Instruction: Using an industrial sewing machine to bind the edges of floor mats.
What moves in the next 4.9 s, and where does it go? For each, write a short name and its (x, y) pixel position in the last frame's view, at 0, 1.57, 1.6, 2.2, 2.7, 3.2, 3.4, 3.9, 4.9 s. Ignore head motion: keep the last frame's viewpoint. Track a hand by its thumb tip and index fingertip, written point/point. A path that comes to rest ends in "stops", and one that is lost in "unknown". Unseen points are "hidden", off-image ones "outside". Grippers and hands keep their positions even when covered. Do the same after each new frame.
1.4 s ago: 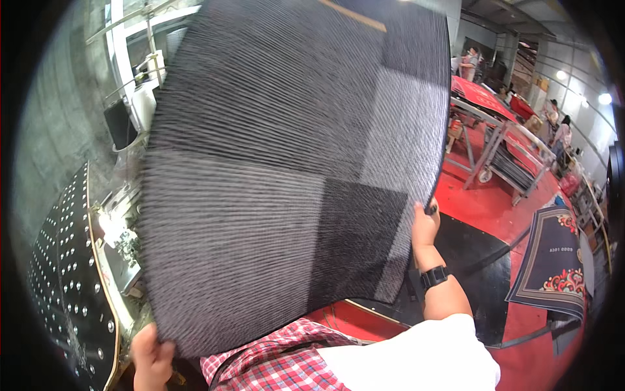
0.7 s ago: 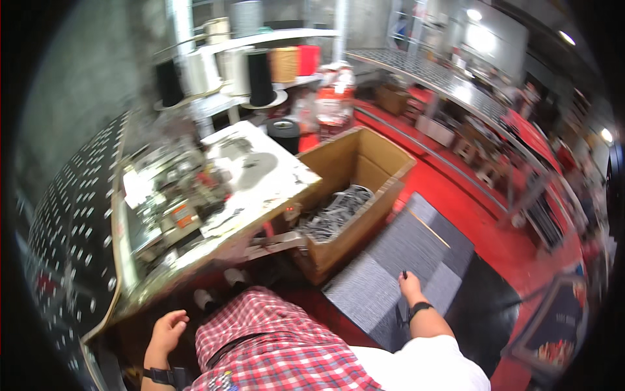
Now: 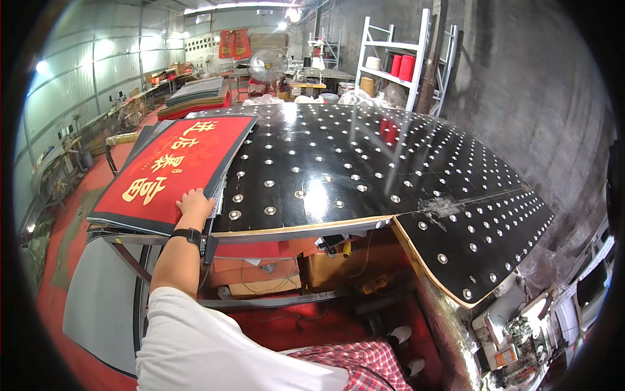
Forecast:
red welcome mat with gold characters: (176, 166) (403, 230) (407, 230) (417, 241) (389, 260) (386, 268) (393, 269) (421, 270) (469, 246)
small black thread snips: hidden hidden hidden (448, 379) hidden hidden hidden (460, 368) (467, 370)
left hand: (208, 201)/(201, 194) (454, 230)/(460, 226) (442, 251)/(449, 246) (327, 234)/(330, 232) (248, 184)/(257, 196) (235, 182)/(246, 178) (243, 196)/(252, 193) (287, 204)/(294, 203) (372, 192)/(373, 194)
right hand: outside outside outside (442, 374)/(439, 374) (478, 339)/(466, 339) (468, 352)/(462, 348) (473, 351)/(466, 347) (460, 360)/(449, 358) (462, 374)/(469, 367)

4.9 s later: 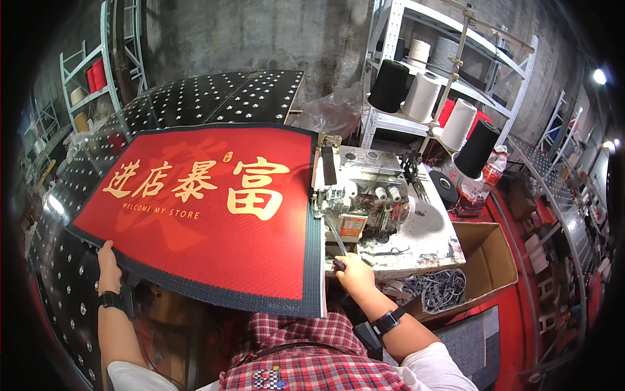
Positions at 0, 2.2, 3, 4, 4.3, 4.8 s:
red welcome mat with gold characters: (205, 191) (165, 259) (185, 283) (192, 268) (196, 255) (229, 243)
small black thread snips: (339, 264) hidden (320, 237) (317, 261) (309, 288) (311, 295)
left hand: (109, 240)/(113, 237) (68, 333)/(39, 271) (55, 310)/(51, 305) (81, 329)/(90, 323) (87, 308)/(98, 300) (94, 277)/(95, 267)
right hand: (339, 271)/(337, 261) (311, 220)/(309, 221) (310, 242)/(313, 238) (309, 264)/(311, 251) (300, 293)/(302, 274) (299, 305)/(296, 289)

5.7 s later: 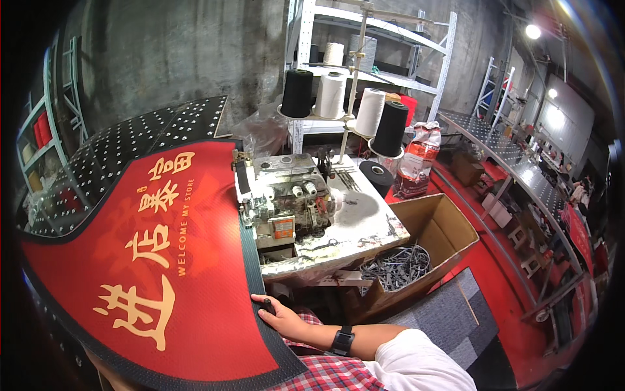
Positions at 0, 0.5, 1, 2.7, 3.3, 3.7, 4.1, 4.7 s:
red welcome mat with gold characters: (156, 244) (161, 225) (166, 196) (127, 230) (127, 323) (129, 323) (139, 316) (140, 272)
small black thread snips: (268, 307) (272, 302) (278, 294) hidden (250, 239) (260, 246) (271, 245) (271, 286)
left hand: (69, 323)/(77, 301) (83, 301)/(91, 295) (98, 264)/(100, 263) (98, 303)/(85, 300) (175, 382)/(168, 354) unknown
right hand: (259, 312)/(251, 298) (261, 308)/(254, 300) (267, 296)/(271, 304) (234, 259)/(231, 245) (246, 251)/(241, 236) (250, 253)/(246, 241) (261, 250)/(257, 244) (259, 291)/(251, 284)

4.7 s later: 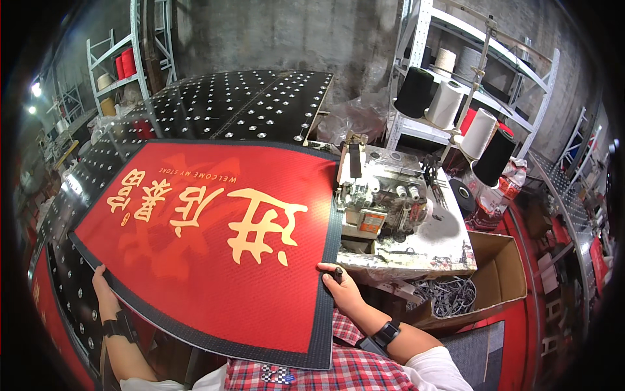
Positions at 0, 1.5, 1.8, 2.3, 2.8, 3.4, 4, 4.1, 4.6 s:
red welcome mat with gold characters: (205, 220) (233, 145) (233, 141) (202, 165) (177, 243) (201, 256) (208, 242) (211, 236) (252, 227)
small black thread snips: (338, 275) (346, 278) (342, 278) (335, 246) (338, 222) (342, 236) (329, 274) (326, 286) (330, 290)
left hand: (101, 265)/(107, 261) (153, 179)/(149, 185) (155, 178)/(153, 187) (114, 209)/(107, 209) (82, 269)/(89, 213) (71, 269)/(68, 270) (98, 280)/(111, 274) (102, 279)/(116, 270) (123, 258)/(142, 249)
right hand: (324, 276)/(318, 266) (334, 275)/(336, 287) (332, 275)/(334, 288) (326, 243)/(325, 231) (324, 225)/(324, 217) (329, 238)/(328, 230) (317, 274)/(322, 269) (313, 287)/(318, 281) (315, 300)/(320, 293)

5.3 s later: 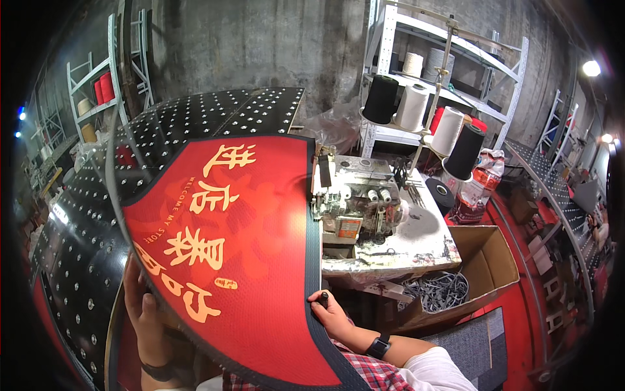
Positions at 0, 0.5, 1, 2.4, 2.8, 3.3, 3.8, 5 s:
red welcome mat with gold characters: (210, 230) (216, 212) (226, 189) (222, 153) (219, 157) stops
small black thread snips: (323, 299) (319, 303) (335, 285) (445, 252) (341, 239) (305, 214) (302, 211) (310, 220)
left hand: (146, 295)/(138, 257) (101, 268)/(116, 252) (147, 241)/(153, 237) (157, 194)/(144, 190) (294, 217)/(299, 201) (291, 199)/(297, 183) unknown
right hand: (312, 304)/(311, 300) (308, 307)/(306, 302) (321, 285)/(323, 279) (438, 250)/(440, 250) (335, 238)/(337, 238) (311, 200)/(300, 218) (308, 202)/(297, 212) (300, 220)/(311, 219)

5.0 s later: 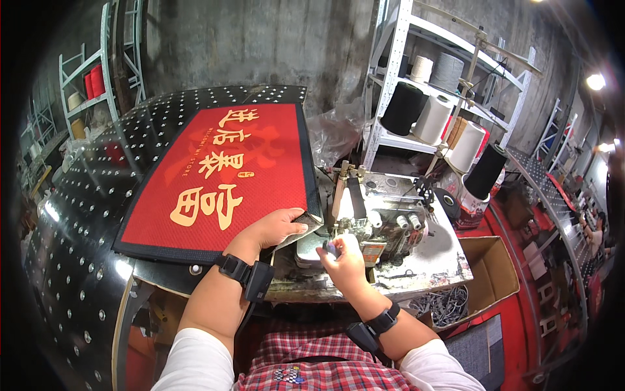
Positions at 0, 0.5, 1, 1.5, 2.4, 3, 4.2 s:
red welcome mat with gold characters: (220, 171) (219, 201) (257, 242) (313, 237) (460, 382) hidden hidden
small black thread snips: (332, 248) (309, 241) (387, 200) (487, 326) outside hidden hidden
left hand: (307, 230)/(312, 224) (261, 334)/(275, 323) (157, 337)/(144, 329) (131, 376)/(112, 348) (342, 364)/(352, 352) (94, 364)/(90, 357) (45, 206)/(46, 193)
right hand: (322, 248)/(333, 247) (292, 244)/(291, 242) (382, 227)/(385, 195) (471, 318)/(481, 298) outside (396, 329)/(397, 333) (363, 333)/(367, 330)

